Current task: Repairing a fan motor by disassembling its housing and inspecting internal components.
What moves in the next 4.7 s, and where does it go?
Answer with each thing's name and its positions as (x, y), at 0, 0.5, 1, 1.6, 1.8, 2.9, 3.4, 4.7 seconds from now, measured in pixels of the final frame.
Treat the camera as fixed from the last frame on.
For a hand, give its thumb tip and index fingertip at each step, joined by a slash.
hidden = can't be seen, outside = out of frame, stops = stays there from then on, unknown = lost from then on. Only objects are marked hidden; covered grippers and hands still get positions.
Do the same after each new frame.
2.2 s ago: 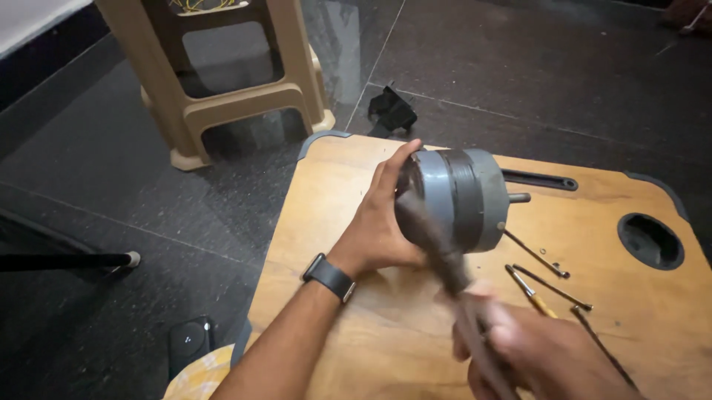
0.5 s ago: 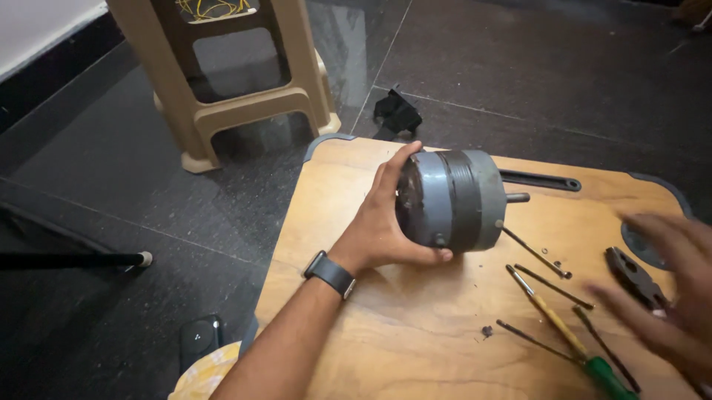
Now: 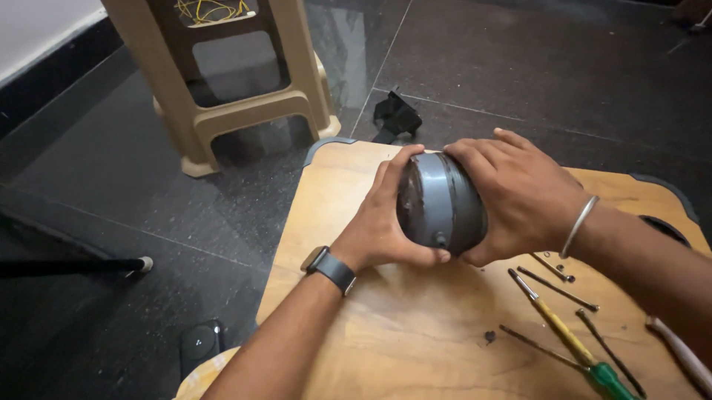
left hand: (442, 256)/(421, 144) (446, 252)/(421, 144) (438, 255)/(423, 148) (439, 253)/(419, 146) (434, 267)/(430, 152) (450, 248)/(410, 143) (449, 251)/(413, 143) (324, 139)/(329, 106)
right hand: (463, 260)/(446, 146) (452, 260)/(441, 142) (454, 254)/(438, 149) (453, 254)/(434, 146) (451, 255)/(434, 146) (460, 252)/(441, 145) (455, 255)/(435, 145) (445, 263)/(431, 144)

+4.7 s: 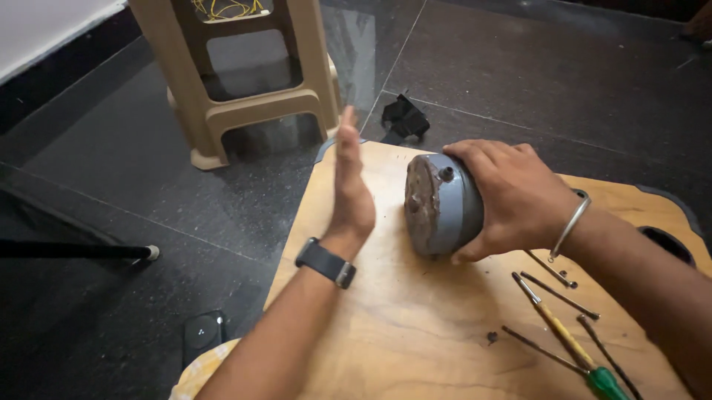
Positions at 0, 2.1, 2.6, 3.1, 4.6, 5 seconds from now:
grey cylindrical fan motor: (454, 203) (468, 204) (474, 204) (475, 207) (474, 207) (466, 202)
left hand: (342, 137)/(345, 105) (462, 155)/(444, 158) (470, 163)/(467, 149) (458, 152)/(465, 157) (461, 262)/(441, 142) (462, 254)/(444, 154)

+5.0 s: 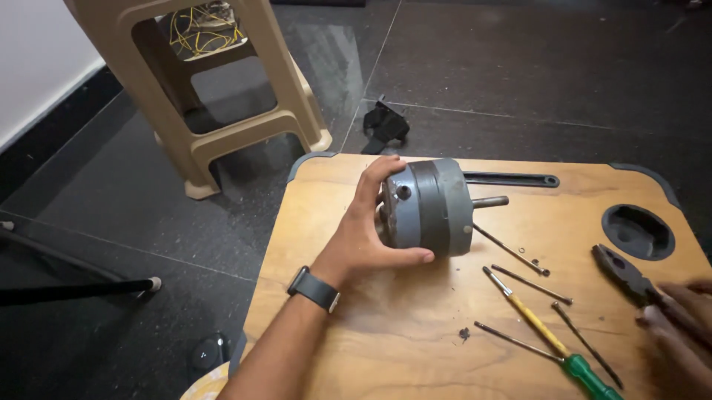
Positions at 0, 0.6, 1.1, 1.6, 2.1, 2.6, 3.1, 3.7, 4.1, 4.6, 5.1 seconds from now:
pliers with pale pink handles: (649, 297) (632, 287) stops
long thin metal bolt: (532, 284) (521, 250) (508, 212) (479, 206) (487, 203) (484, 202) (480, 201) stops
left hand: (427, 259)/(401, 163) (427, 260)/(386, 161) (427, 261)/(386, 159) (424, 262)/(388, 162) (429, 260)/(392, 163) (429, 258)/(390, 162) stops
right hand: (668, 325)/(666, 299) (557, 275)/(559, 273) (550, 231)/(556, 222) (497, 208)/(496, 199) (512, 193)/(498, 203) (514, 182)/(500, 202) (521, 183)/(500, 197) (520, 180)/(499, 194) (517, 178)/(500, 196) (516, 178)/(502, 197) (520, 182)/(499, 195)

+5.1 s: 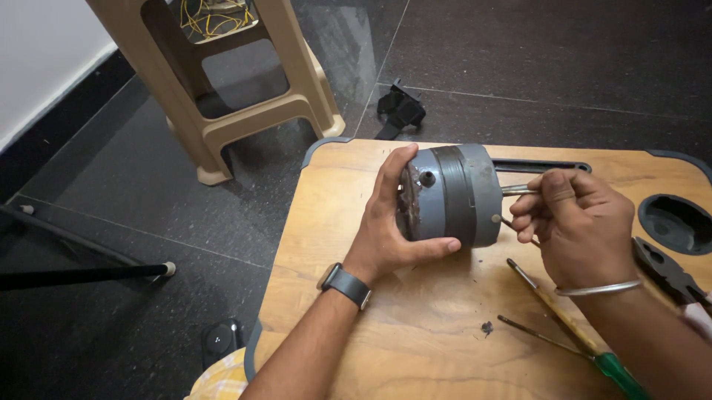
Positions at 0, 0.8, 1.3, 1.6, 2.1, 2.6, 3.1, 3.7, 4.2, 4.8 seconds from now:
long thin metal bolt: (521, 192) (519, 192) (518, 191) (519, 192) (515, 196) (513, 193) (509, 188) (508, 190) (503, 195) (521, 191)
left hand: (454, 248)/(412, 147) (453, 248)/(412, 148) (453, 246)/(412, 145) (452, 247)/(411, 147) (453, 248)/(412, 149) (452, 247)/(412, 148) (454, 249)/(414, 155) (454, 259)/(417, 164) (449, 250)/(412, 159) (448, 245)/(409, 156)
right hand: (554, 174)/(529, 188) (547, 171)/(529, 186) (550, 172)/(527, 185) (548, 170)/(528, 186) (542, 175)/(518, 189) (536, 169)/(518, 193) (522, 170)/(509, 184) (501, 176)/(517, 218) (509, 160)/(515, 196) (552, 181)/(539, 189)

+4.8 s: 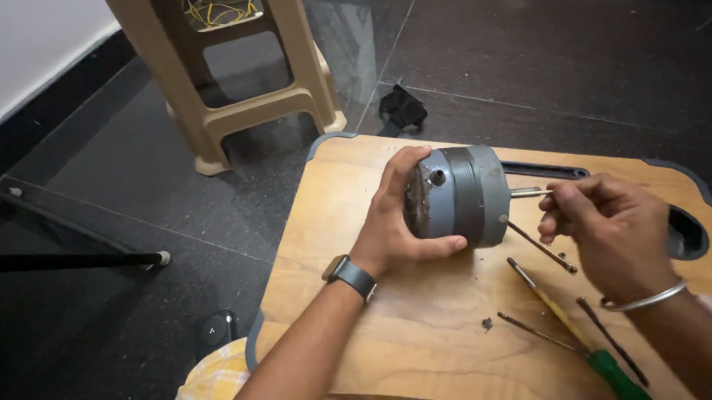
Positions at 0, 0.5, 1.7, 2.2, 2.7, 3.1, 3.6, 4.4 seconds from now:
grey cylindrical fan motor: (456, 198) (464, 197) (457, 198) (459, 192) (456, 178) (471, 175) (491, 188) (492, 184)
long thin metal bolt: (533, 193) (529, 192) (519, 193) (528, 186) hidden hidden hidden hidden
left hand: (459, 244)/(424, 153) (464, 247)/(435, 158) (460, 241)/(425, 148) (466, 245)/(431, 151) (492, 227)/(439, 129) (517, 213)/(472, 114) (519, 252)/(497, 119) (517, 246)/(499, 130)
right hand: (564, 185)/(550, 193) (544, 177)/(560, 208) (527, 190)/(523, 184) (540, 179)/(535, 195) (555, 163)/(557, 164) (517, 188)/(524, 167) (534, 206)/(521, 164) (539, 158)/(528, 160)

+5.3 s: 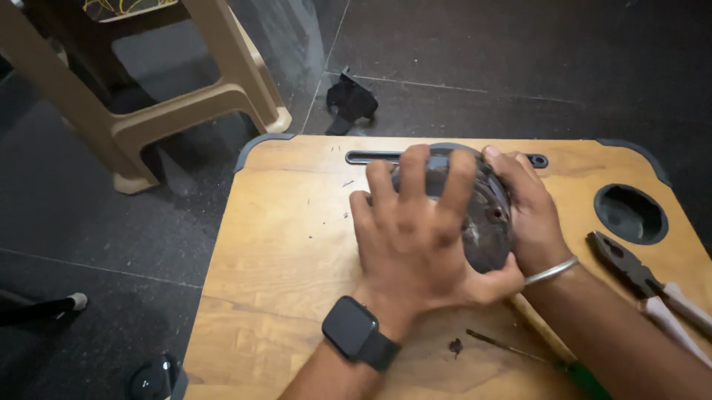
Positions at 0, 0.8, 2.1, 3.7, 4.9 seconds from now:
grey cylindrical fan motor: (454, 208) (457, 203) (446, 207) (455, 209) (398, 238)
left hand: (514, 248)/(460, 162) (523, 237)/(454, 149) (491, 255)/(453, 147) (493, 261)/(457, 152) (403, 291)/(354, 177)
right hand: (499, 150)/(487, 165) (505, 161)/(460, 162) (475, 144)/(426, 149) (507, 164)/(461, 152) (694, 386)/outside

